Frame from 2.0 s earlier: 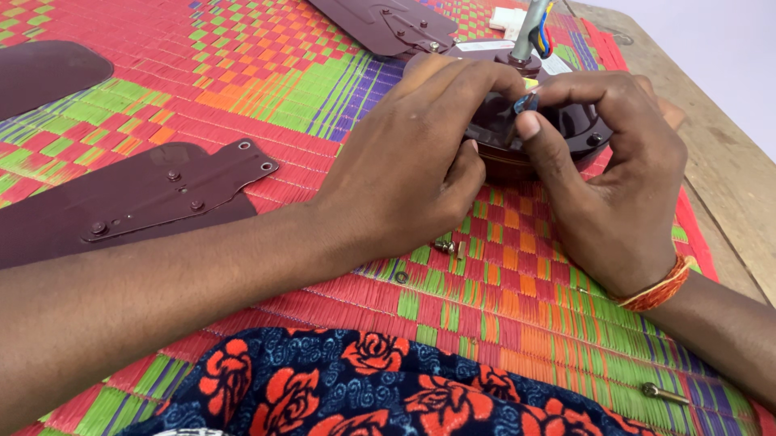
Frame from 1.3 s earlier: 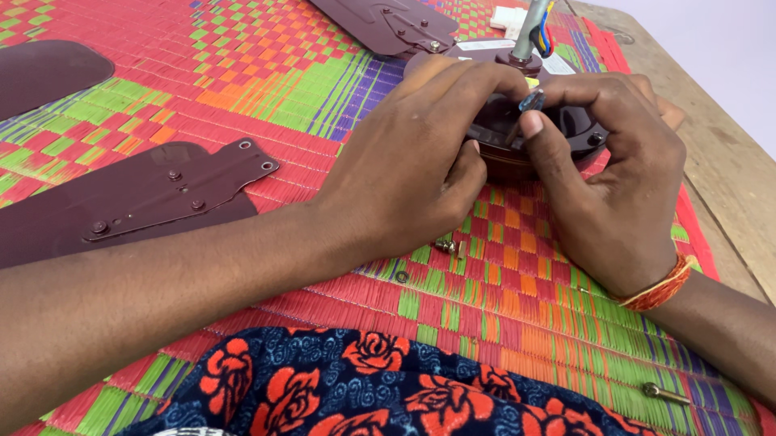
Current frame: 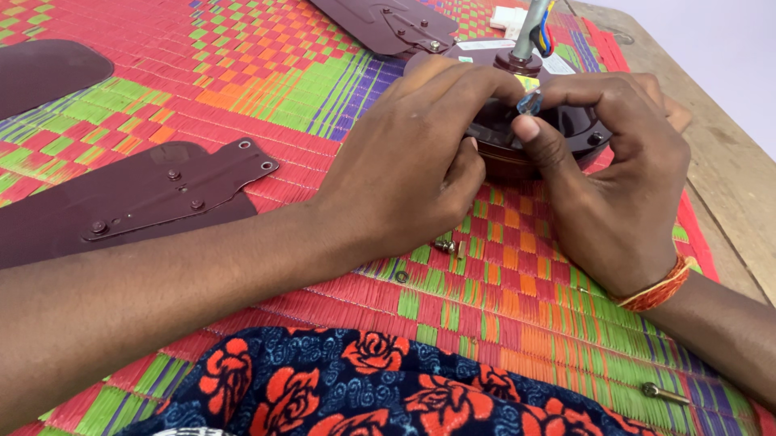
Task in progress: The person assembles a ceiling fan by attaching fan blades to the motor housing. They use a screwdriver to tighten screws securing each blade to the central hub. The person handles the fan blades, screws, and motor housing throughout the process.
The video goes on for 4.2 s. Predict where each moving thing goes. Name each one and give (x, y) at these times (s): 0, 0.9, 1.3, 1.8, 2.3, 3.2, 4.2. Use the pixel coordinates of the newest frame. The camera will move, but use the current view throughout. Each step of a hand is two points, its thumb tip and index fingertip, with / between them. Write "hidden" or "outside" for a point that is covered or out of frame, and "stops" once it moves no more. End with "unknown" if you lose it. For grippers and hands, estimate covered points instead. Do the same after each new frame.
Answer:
left hand: (468, 149)/(502, 92) (464, 146)/(495, 98) (465, 143)/(497, 97) (467, 145)/(500, 100) (464, 148)/(506, 90) (468, 149)/(509, 87) (472, 154)/(520, 90)
right hand: (520, 119)/(547, 105) (529, 126)/(538, 106) (537, 117)/(534, 99) (539, 113)/(552, 102) (535, 115)/(550, 100) (525, 117)/(541, 98) (542, 111)/(540, 97)

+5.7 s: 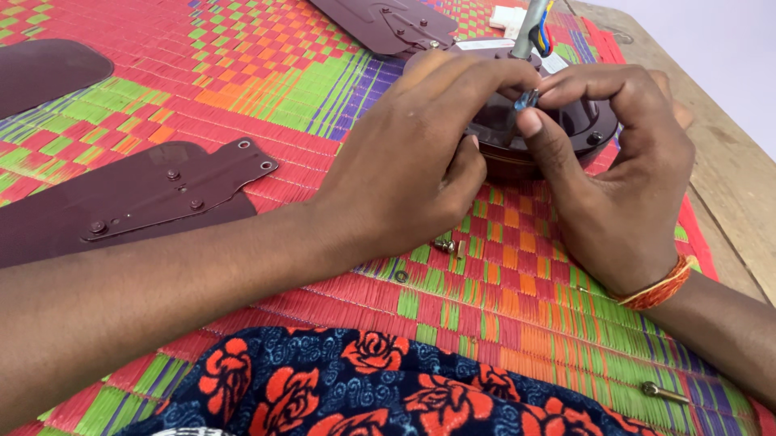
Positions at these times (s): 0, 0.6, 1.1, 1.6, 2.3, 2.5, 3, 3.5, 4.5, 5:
right hand: (527, 114)/(556, 100) (528, 112)/(548, 109) (540, 115)/(554, 109) (538, 113)/(551, 112) (526, 119)/(544, 107) (526, 121)/(543, 95) (532, 109)/(540, 101) (536, 112)/(554, 108) (537, 112)/(553, 111) (544, 116)/(555, 109)

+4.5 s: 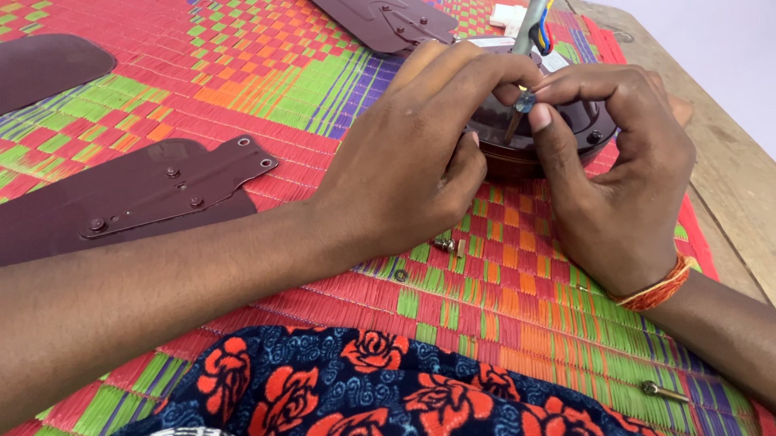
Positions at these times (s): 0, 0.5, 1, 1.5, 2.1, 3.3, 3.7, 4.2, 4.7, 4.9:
right hand: (537, 111)/(553, 110) (543, 115)/(555, 108) (537, 112)/(550, 111) (541, 119)/(546, 110) (542, 113)/(554, 100) stops

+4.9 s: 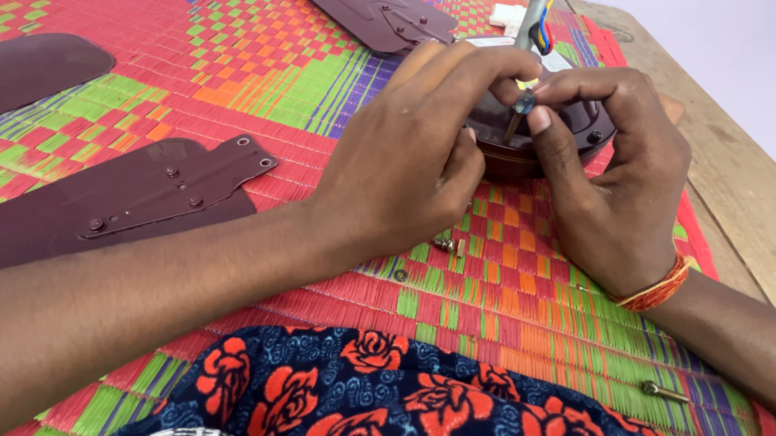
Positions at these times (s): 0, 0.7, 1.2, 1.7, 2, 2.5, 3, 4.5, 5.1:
small blue-handled screwdriver: (523, 107) (519, 106) (519, 106) (520, 105) (524, 103) (510, 121) (522, 98) (512, 101) (513, 103)
left hand: (464, 142)/(517, 75) (464, 141)/(513, 71) (463, 141)/(519, 64) (461, 139)/(521, 66) (463, 137)/(513, 77) (471, 149)/(528, 88) (466, 151)/(524, 87) (460, 140)/(509, 68) (463, 140)/(512, 59)
right hand: (540, 113)/(553, 100) (530, 115)/(548, 102) (530, 114)/(546, 105) (532, 119)/(548, 111) (536, 114)/(551, 106) (535, 106)/(542, 91) (532, 118)/(551, 90) (529, 116)/(541, 103) (518, 117)/(533, 103)

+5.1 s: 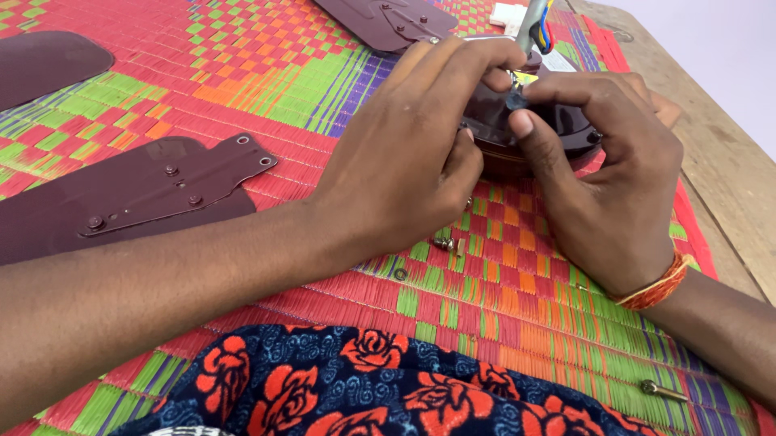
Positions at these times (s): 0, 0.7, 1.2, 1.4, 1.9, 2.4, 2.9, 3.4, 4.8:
small blue-handled screwdriver: (514, 102) (538, 96) (543, 97) (545, 94) (559, 96) (592, 86) (536, 93) (537, 89) (556, 83)
maroon fan motor housing with attached blade: (514, 108) (514, 108) (514, 108) (514, 108) (514, 108) (514, 108) (516, 104) (519, 104) (529, 96)
left hand: (464, 139)/(513, 57) (469, 141)/(538, 68) (473, 145)/(547, 71) (479, 141)/(549, 67) (483, 154)/(514, 93) (470, 119)/(471, 67) (432, 103)/(440, 62) (434, 105)/(451, 80) (523, 245)/(572, 171)
right hand: (519, 116)/(534, 102) (545, 109)/(563, 87) (542, 112)/(560, 82) (551, 106)/(567, 84) (577, 101)/(596, 86) (606, 93)/(620, 77) (536, 109)/(545, 85) (546, 109)/(551, 92) (572, 108)/(575, 84)

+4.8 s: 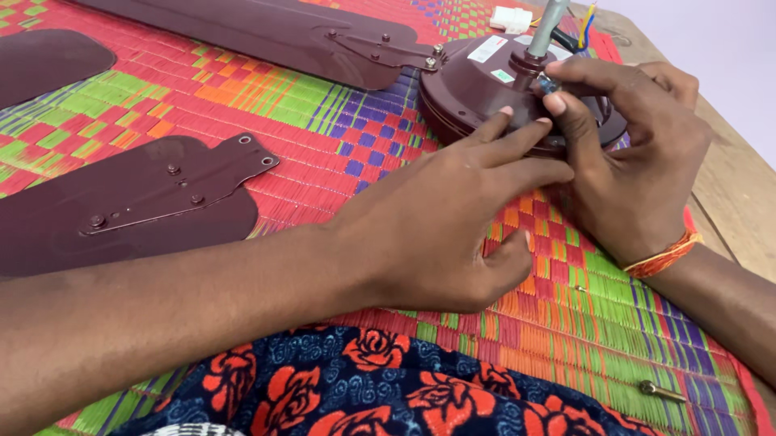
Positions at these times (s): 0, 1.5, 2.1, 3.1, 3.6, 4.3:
small blue-handled screwdriver: (547, 85) (542, 92) (550, 87) (530, 43) (475, 49) (480, 40)
maroon fan motor housing with attached blade: (519, 98) (513, 104) (509, 100) (509, 111) (508, 108) (511, 103)
left hand: (515, 247)/(563, 172) (329, 104)/(344, 21) (371, 137)/(368, 34) (438, 132)/(429, 76) (429, 128)/(435, 53) (412, 116)/(463, 3)
right hand: (563, 109)/(566, 86) (559, 96)/(555, 91) (569, 89)/(565, 87) (547, 56)/(536, 33) (485, 62)/(482, 25) (478, 50)/(498, 20)

